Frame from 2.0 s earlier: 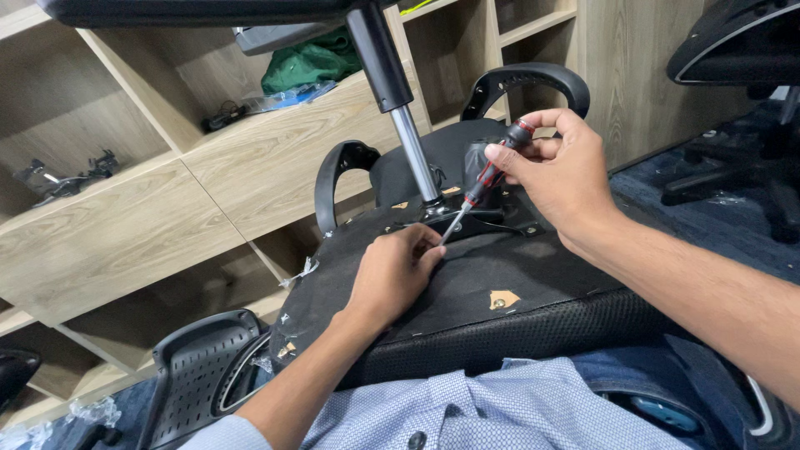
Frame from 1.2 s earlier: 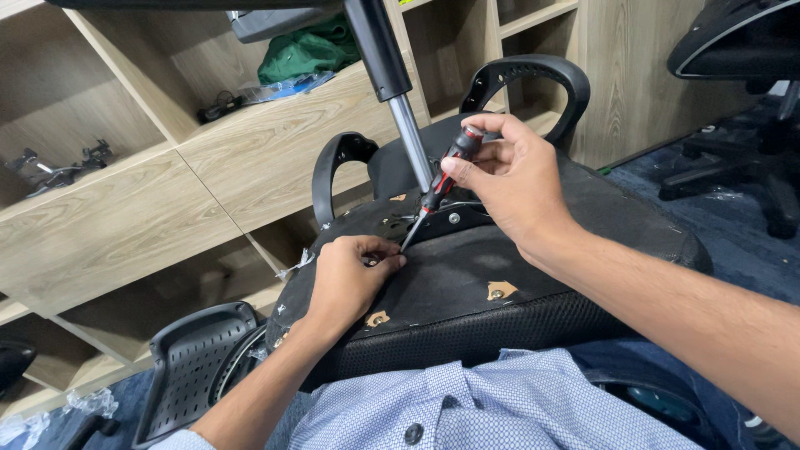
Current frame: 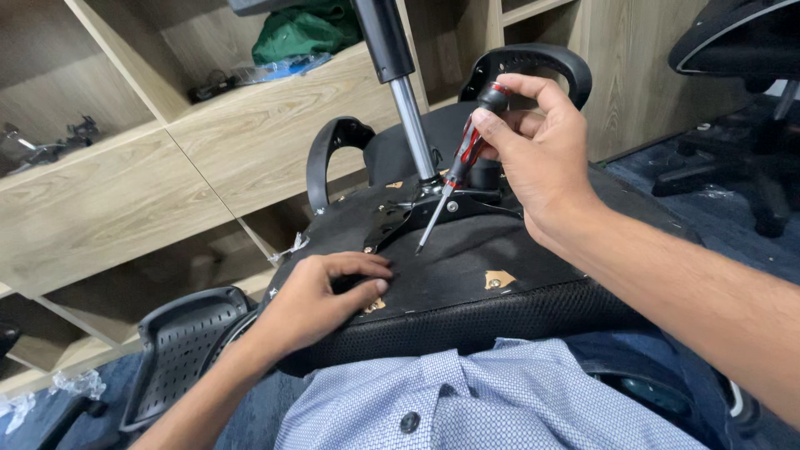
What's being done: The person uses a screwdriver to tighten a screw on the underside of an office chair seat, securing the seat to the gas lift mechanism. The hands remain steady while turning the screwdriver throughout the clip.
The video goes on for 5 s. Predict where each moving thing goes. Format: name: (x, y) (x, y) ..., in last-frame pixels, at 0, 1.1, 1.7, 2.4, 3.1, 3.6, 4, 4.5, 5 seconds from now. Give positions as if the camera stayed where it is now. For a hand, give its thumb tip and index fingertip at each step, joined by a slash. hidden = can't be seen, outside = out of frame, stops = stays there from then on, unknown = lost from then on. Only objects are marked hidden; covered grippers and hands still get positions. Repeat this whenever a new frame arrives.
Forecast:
red and black screwdriver: (461, 166) (478, 175) (486, 177) stops
left hand: (378, 290)/(387, 274) (507, 281)/(502, 266) (510, 286)/(504, 270) (513, 287)/(506, 271) (511, 287)/(508, 273) (502, 284)/(507, 271) (506, 286)/(509, 273) stops
right hand: (479, 117)/(494, 88) (465, 109)/(457, 72) (466, 106)/(461, 83) (465, 107)/(467, 85) (479, 96)/(477, 80) (470, 91)/(474, 75) (489, 84)/(469, 83) (474, 85)/(464, 78) (472, 89)/(471, 77)

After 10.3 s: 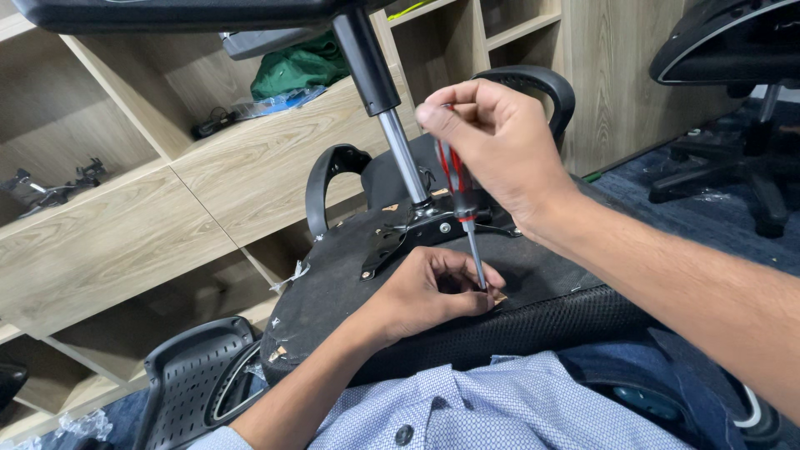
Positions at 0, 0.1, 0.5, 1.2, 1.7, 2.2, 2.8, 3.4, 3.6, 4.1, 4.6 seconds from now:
left hand: (490, 303)/(499, 290) (492, 302)/(499, 289) (497, 303)/(497, 291) (492, 304)/(490, 291) (490, 303)/(493, 290) (491, 302)/(495, 287) (489, 301)/(494, 288) (492, 303)/(492, 284) (492, 302)/(496, 287) (493, 302)/(493, 287) (492, 304)/(482, 290)
right hand: (427, 116)/(426, 115) (417, 119)/(421, 107) (448, 104)/(429, 105) (431, 117)/(425, 103) (425, 119)/(425, 110) (435, 106)/(423, 110) (434, 102)/(427, 105) (410, 113)/(403, 117) (401, 121)/(411, 113) (429, 110)/(419, 108) (412, 121)/(406, 114)

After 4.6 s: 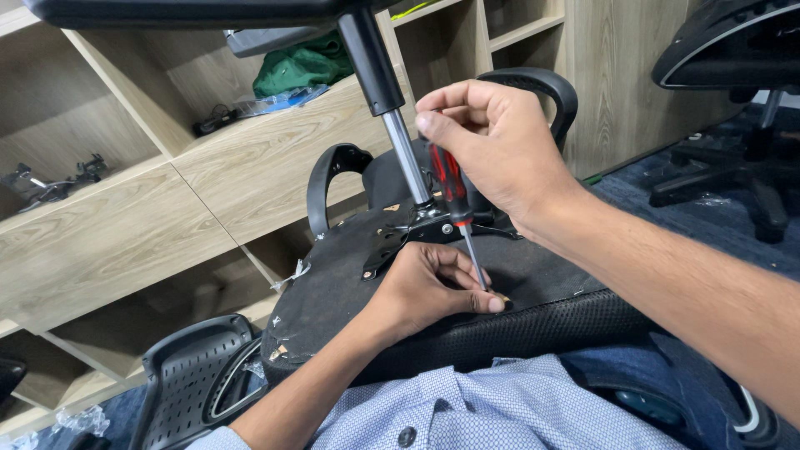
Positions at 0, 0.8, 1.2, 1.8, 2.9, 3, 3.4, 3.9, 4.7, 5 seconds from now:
left hand: (496, 305)/(486, 290) (495, 306)/(489, 288) (495, 302)/(501, 285) (495, 302)/(501, 286) (494, 305)/(486, 289) (495, 303)/(493, 286) stops
right hand: (420, 120)/(414, 112) (432, 111)/(428, 104) (418, 114)/(428, 114) (423, 117)/(425, 106) (438, 116)/(437, 90) (436, 114)/(435, 90) (416, 122)/(430, 106) (416, 126)/(424, 110) (418, 126)/(424, 114) (433, 107)/(423, 104)

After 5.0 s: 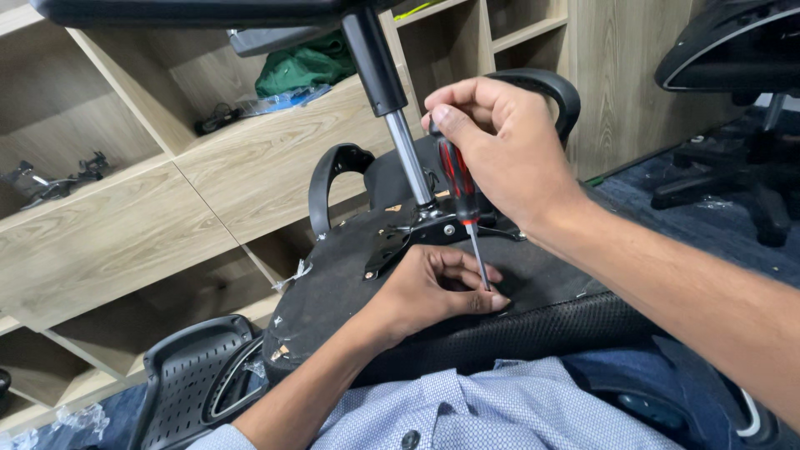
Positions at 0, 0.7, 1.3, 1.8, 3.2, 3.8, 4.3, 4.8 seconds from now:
right hand: (437, 110)/(427, 107) (433, 113)/(422, 111) (430, 105)/(424, 105) (424, 114)/(415, 108) (413, 116)/(423, 110) (406, 124)/(418, 113) (429, 108)/(420, 114) (434, 109)/(433, 94)

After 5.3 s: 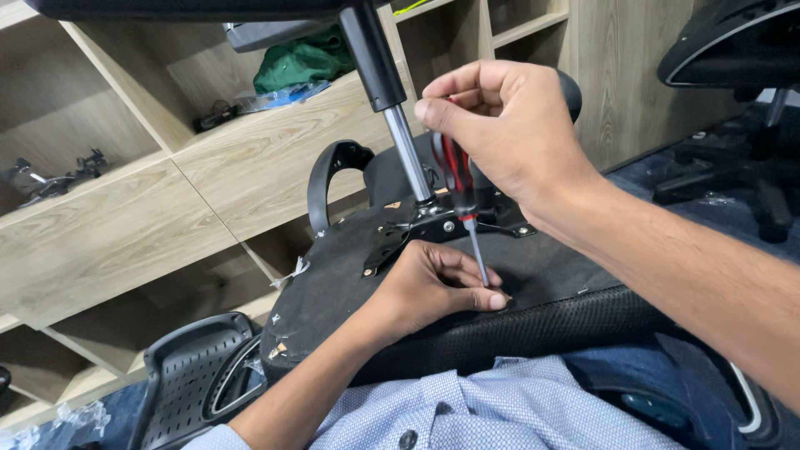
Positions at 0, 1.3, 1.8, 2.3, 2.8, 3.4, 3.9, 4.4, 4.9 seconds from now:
red and black screwdriver: (462, 198) (463, 194) (467, 198) (454, 202) (454, 212) (448, 223) (450, 225) (457, 211) (462, 199)
right hand: (426, 112)/(426, 103) (428, 101)/(432, 95) (432, 99)/(433, 102) (416, 112)/(415, 116) (402, 116)/(404, 109) (385, 131)/(396, 126) (376, 132)/(408, 128) (412, 117)/(418, 120) (423, 111)/(428, 110)

